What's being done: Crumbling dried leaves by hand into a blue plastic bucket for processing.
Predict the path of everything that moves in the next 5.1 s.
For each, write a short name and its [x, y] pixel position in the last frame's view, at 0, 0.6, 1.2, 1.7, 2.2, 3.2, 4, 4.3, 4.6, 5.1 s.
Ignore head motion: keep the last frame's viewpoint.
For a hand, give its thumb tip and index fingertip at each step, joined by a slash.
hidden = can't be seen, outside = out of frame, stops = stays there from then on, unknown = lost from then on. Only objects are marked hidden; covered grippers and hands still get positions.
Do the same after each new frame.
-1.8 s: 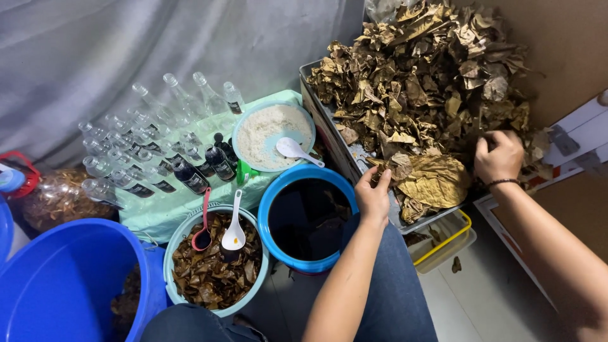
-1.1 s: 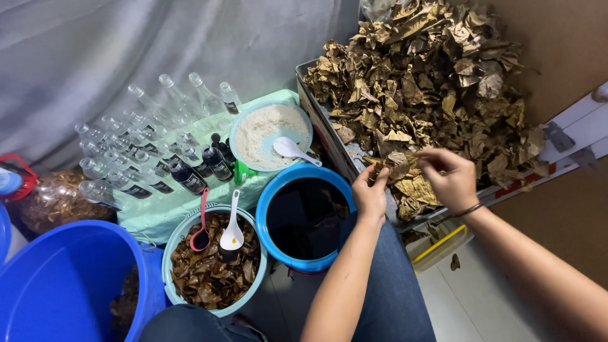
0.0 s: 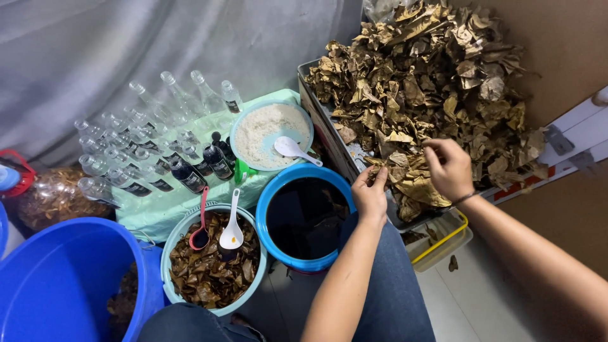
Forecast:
pale dried leaf piece: hidden hidden hidden hidden hidden hidden [411, 131] [421, 142] [402, 161] hidden
small brown dried leaf piece: hidden hidden [435, 135] [429, 144] [384, 171] hidden hidden hidden hidden hidden
right hand: [428, 148]/[423, 143] [425, 133]/[425, 126] [435, 131]/[435, 125] [433, 144]/[437, 136] [389, 176]/[387, 170] [405, 156]/[399, 150] [420, 129]/[419, 121] [429, 144]/[432, 134] [415, 158]/[416, 148] [397, 173]/[390, 171]

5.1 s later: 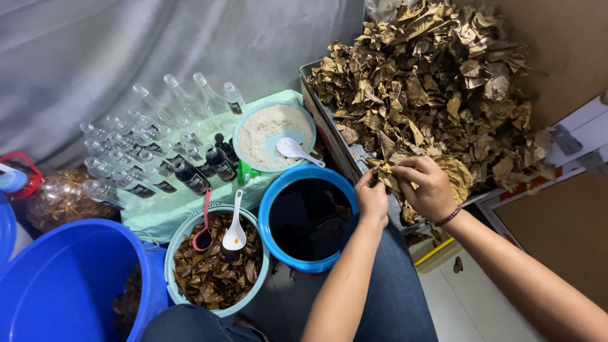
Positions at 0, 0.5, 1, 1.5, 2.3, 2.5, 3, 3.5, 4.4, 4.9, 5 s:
handful of dried brown leaves: [384, 173] [386, 176] [382, 175] [296, 196] [109, 273] [79, 298] [8, 319] [9, 332] outside outside [0, 341]
left hand: [383, 174]/[382, 165] [385, 178]/[385, 169] [377, 176]/[384, 182] [293, 188]/[292, 185] [80, 294]/[88, 269] [71, 302]/[74, 287] outside/[7, 310] [11, 335]/[12, 327] [15, 332]/[22, 321] [6, 332]/[6, 334] [16, 327]/[12, 330]
right hand: [399, 174]/[392, 172] [394, 187]/[393, 177] [393, 182]/[386, 178] [305, 197]/[295, 188] [116, 280]/[110, 268] [74, 303]/[72, 289] [9, 311]/[10, 300] [23, 324]/[34, 321] outside [2, 334]/[4, 338] [8, 332]/[7, 334]

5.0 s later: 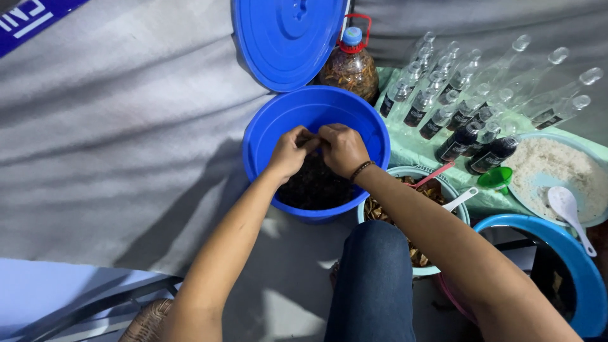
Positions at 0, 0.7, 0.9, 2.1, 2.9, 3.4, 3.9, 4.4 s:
handful of dried brown leaves: [311, 141] [309, 139] [308, 137] [310, 135] [312, 133] [318, 128] [316, 131] [314, 125]
left hand: [318, 141]/[315, 140] [314, 134]/[312, 136] [311, 134]/[311, 138] [303, 136]/[311, 136] [305, 128]/[309, 130] [312, 127]/[316, 114] [311, 137]/[313, 122] [321, 140]/[308, 117]
right hand: [322, 141]/[322, 143] [318, 140]/[314, 130] [318, 144]/[313, 129] [314, 128]/[317, 116] [313, 134]/[322, 138] [315, 123]/[316, 140] [325, 126]/[317, 123] [321, 127]/[325, 130]

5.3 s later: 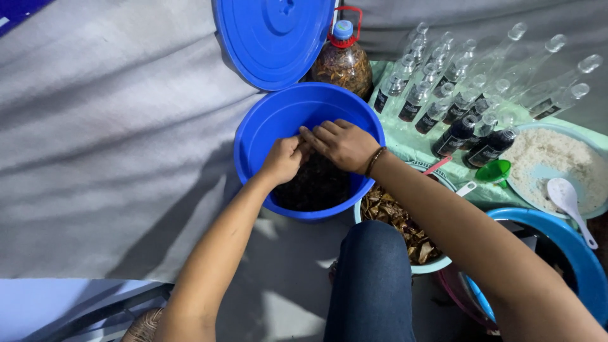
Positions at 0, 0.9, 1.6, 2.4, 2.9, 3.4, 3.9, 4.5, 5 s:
handful of dried brown leaves: [305, 144] [302, 113] [307, 122] [308, 134] [310, 150] [315, 139] [319, 127] [319, 125] hidden
left hand: [310, 144]/[309, 155] [294, 118]/[298, 109] [322, 127]/[308, 99] [297, 136]/[302, 134] [302, 150]/[299, 153] [310, 143]/[315, 124] [317, 128]/[317, 118] [311, 132]/[313, 119] [316, 153]/[311, 138]
right hand: [314, 143]/[310, 135] [302, 111]/[301, 103] [314, 125]/[312, 121] [317, 132]/[310, 116] [320, 153]/[324, 154] [311, 141]/[325, 150] [318, 117]/[329, 143] [340, 126]/[337, 112] [431, 175]/[426, 169]

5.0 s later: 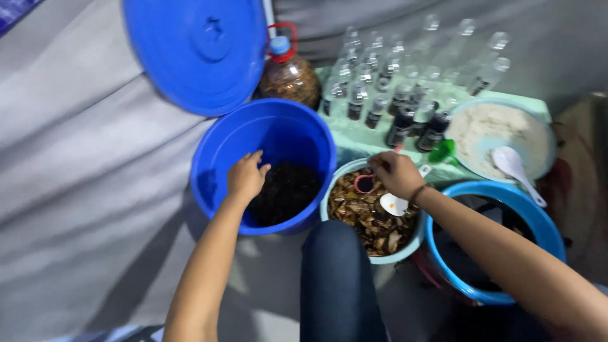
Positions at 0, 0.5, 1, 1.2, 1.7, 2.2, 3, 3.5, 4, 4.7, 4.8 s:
left hand: [268, 167]/[262, 154] [361, 180]/[363, 167] [380, 194]/[375, 185] [379, 196]/[372, 185] [379, 196]/[372, 187] [383, 197]/[374, 190] [381, 198]/[375, 191] [383, 198]/[378, 192] stops
right hand: [374, 168]/[370, 163] [589, 241]/[592, 233] outside outside outside outside outside outside outside outside outside

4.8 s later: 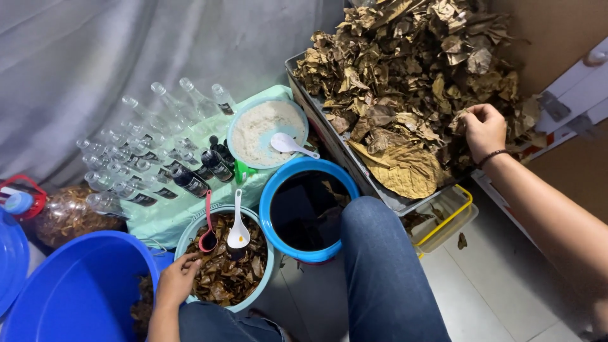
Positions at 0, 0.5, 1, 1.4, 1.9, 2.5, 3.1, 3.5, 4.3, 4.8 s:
right hand: [464, 114]/[467, 115] [461, 119]/[476, 121] [465, 120]/[462, 118] [448, 137]/[449, 136] [444, 139]/[446, 140] [473, 131]/[467, 115] [462, 118]/[466, 109] [440, 110]/[448, 116] [452, 119]/[453, 121] [466, 114]/[459, 105]

